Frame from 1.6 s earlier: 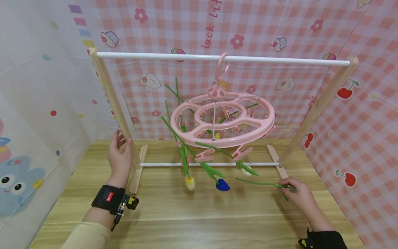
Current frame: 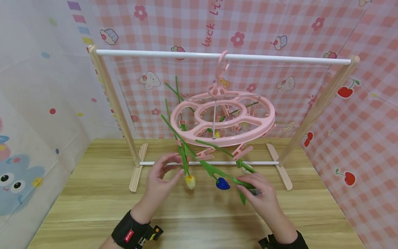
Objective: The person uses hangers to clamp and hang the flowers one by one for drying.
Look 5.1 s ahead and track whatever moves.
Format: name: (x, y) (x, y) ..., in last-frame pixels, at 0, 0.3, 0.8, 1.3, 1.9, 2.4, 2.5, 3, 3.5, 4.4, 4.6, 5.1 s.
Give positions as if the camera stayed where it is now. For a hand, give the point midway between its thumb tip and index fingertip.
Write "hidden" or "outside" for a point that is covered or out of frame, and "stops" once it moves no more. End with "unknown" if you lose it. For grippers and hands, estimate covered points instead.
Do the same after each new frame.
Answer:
light blue artificial flower with green stem: (235, 181) (217, 181) (214, 180) (214, 180) (211, 181) (210, 182) (208, 182) (205, 183) (205, 183) (205, 182) (205, 183) (208, 183)
left hand: (180, 162) (192, 171) (190, 171) (190, 169) (199, 175) (197, 174) (196, 173) (193, 173) (193, 173) (193, 173) (194, 173) (196, 173)
right hand: (234, 181) (222, 183) (217, 182) (216, 181) (213, 182) (214, 183) (221, 180) (271, 139) (266, 127) (257, 135) (253, 138) (248, 146)

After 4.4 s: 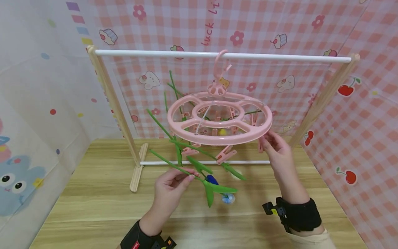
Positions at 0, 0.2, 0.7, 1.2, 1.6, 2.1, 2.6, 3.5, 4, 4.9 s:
light blue artificial flower with green stem: (205, 182) (205, 183) (208, 183) (209, 181) (209, 176) (211, 174) (213, 172) stops
left hand: (193, 173) (194, 173) (196, 173) (198, 172) (197, 168) (197, 165) (197, 163) stops
right hand: (257, 134) (253, 138) (248, 145) (232, 156) (225, 158) (228, 158) (227, 158) (224, 158) stops

